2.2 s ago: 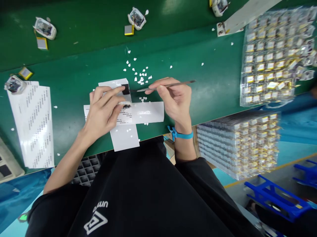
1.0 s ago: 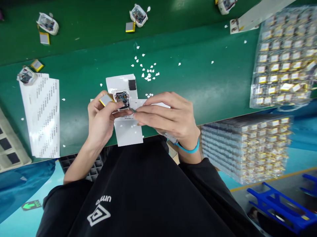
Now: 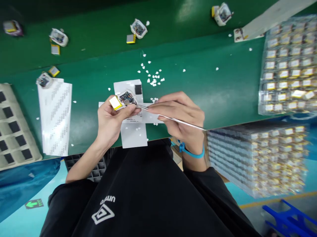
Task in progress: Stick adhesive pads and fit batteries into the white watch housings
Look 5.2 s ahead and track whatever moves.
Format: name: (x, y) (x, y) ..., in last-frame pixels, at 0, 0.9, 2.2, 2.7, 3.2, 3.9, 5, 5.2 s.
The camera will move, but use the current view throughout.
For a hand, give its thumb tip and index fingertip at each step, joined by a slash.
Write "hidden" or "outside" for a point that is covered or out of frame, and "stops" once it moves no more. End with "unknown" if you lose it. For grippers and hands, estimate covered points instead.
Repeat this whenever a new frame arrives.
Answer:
metal tweezers: (171, 118) (180, 108) (155, 120) (154, 127) (153, 133) (155, 141) (173, 107) (182, 111)
white watch housing with battery: (127, 99) (19, 51) (19, 51) (19, 51) (19, 51) hidden hidden hidden
white watch housing with battery: (59, 37) (60, 42) hidden (138, 112) (138, 118) (140, 125) (141, 121) (131, 116)
left hand: (140, 104)/(127, 102) (79, 37)/(51, 34) (146, 111)/(134, 102) (140, 112)/(135, 107) (139, 115)/(136, 112) (144, 120)/(143, 115) (140, 121)/(141, 111) (131, 117)/(136, 113)
right hand: (157, 116)/(144, 112) (171, 107)/(162, 116) (150, 109)/(138, 109) (155, 106)/(144, 107) (151, 111)/(136, 108) (153, 124)/(140, 118) (159, 105)/(145, 110) (189, 97)/(160, 113)

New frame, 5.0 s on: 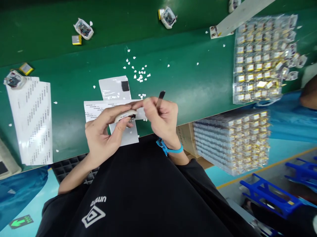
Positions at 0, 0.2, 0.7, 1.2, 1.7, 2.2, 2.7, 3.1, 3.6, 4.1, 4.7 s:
metal tweezers: (159, 102) (169, 106) (150, 103) (155, 100) (161, 103) (160, 100) (175, 103) (148, 92) (147, 90) (148, 89) (166, 109)
white watch housing with battery: (125, 117) (116, 115) (122, 117) (122, 112) (131, 111) (131, 111) (128, 113) (121, 100) (122, 99) (121, 99) (101, 90)
left hand: (129, 118)/(129, 108) (120, 115)/(124, 110) (123, 115)/(127, 112) (124, 110)/(126, 107) (128, 116)/(132, 100) (128, 117)/(132, 101) (127, 112)/(131, 104) (117, 101)/(126, 100) (117, 100)/(124, 99) (116, 98)/(124, 97) (104, 96)/(104, 95)
right hand: (146, 100)/(133, 107) (173, 91)/(148, 109) (145, 99)/(139, 103) (151, 97)/(142, 102) (154, 99)/(146, 106) (150, 98)/(143, 105) (162, 99)/(153, 97) (140, 91)/(133, 92) (139, 90)/(133, 93) (139, 89)/(134, 94) (154, 108)/(150, 104)

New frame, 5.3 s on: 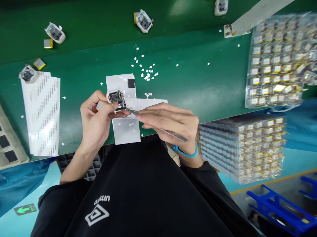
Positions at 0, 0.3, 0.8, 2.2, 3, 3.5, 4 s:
metal tweezers: (158, 126) (161, 128) (165, 129) (166, 126) (178, 112) (171, 107) (151, 112)
white watch housing with battery: (116, 99) (120, 104) (121, 106) (125, 104) outside outside outside
white watch housing with battery: (55, 33) (55, 33) (55, 33) (55, 33) (55, 33) (73, 58) hidden
left hand: (119, 103)/(109, 107) (122, 107)/(111, 110) (125, 108)/(114, 113) (127, 104)/(120, 93) (13, 36)/outside (87, 61)/(74, 56) (134, 102)/(128, 97)
right hand: (145, 124)/(134, 124) (145, 123)/(135, 124) (146, 128)/(134, 131) (146, 126)/(138, 125) (162, 109)/(155, 102) (161, 105)/(143, 103) (137, 103)/(133, 104)

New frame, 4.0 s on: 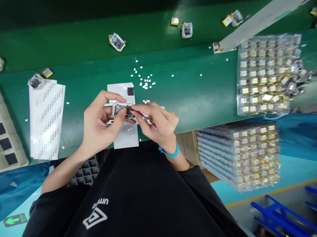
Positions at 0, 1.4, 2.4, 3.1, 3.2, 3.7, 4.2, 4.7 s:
metal tweezers: (148, 118) hidden (146, 111) (153, 109) (153, 109) (152, 110) (167, 106) (165, 110)
white watch housing with battery: (123, 111) (129, 119) (130, 127) (124, 116) (126, 116) (127, 116) (134, 116) (137, 121)
left hand: (132, 109)/(128, 104) (134, 119)/(134, 116) (135, 123)/(128, 125) (123, 118)/(127, 115) (125, 118)/(129, 114) (126, 118)/(130, 113) (136, 120)/(138, 112) (144, 129)/(146, 112)
right hand: (135, 110)/(131, 110) (148, 112)/(134, 109) (131, 121)/(134, 123) (155, 103)/(145, 113) (149, 106)/(144, 110) (148, 108)/(143, 111) (165, 101)/(156, 107) (159, 107)/(149, 114)

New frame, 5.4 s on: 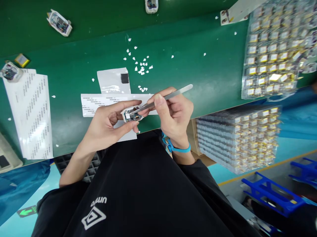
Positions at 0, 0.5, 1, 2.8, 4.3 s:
metal tweezers: (162, 99) (159, 100) (147, 82) (174, 87) (146, 85)
white watch housing with battery: (132, 115) (132, 115) (120, 86) hidden (120, 90)
left hand: (141, 122)/(144, 104) (134, 117)/(142, 107) (116, 88)/(123, 85) (95, 77)/(97, 76) (118, 94)/(120, 92)
right hand: (155, 94)/(147, 105) (159, 93)/(150, 100) (143, 82)/(134, 83) (167, 89)/(156, 86) (137, 85)/(131, 92)

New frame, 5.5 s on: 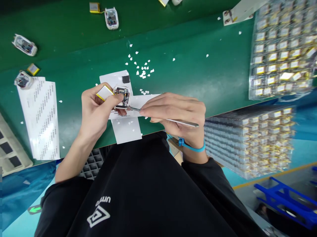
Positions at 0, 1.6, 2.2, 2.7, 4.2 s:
metal tweezers: (163, 117) (164, 109) (155, 113) (146, 117) (143, 120)
white watch housing with battery: (121, 97) outside outside outside hidden
white watch housing with battery: (25, 45) (17, 52) (109, 92) (112, 99) (121, 112)
left hand: (130, 93)/(108, 108) (38, 51)/(7, 52) (128, 93)/(125, 84) (121, 98)/(126, 86) (128, 109)/(121, 105)
right hand: (148, 117)/(136, 120) (155, 108)/(145, 108) (126, 97)/(125, 91) (132, 100)/(123, 99) (138, 105)/(124, 104)

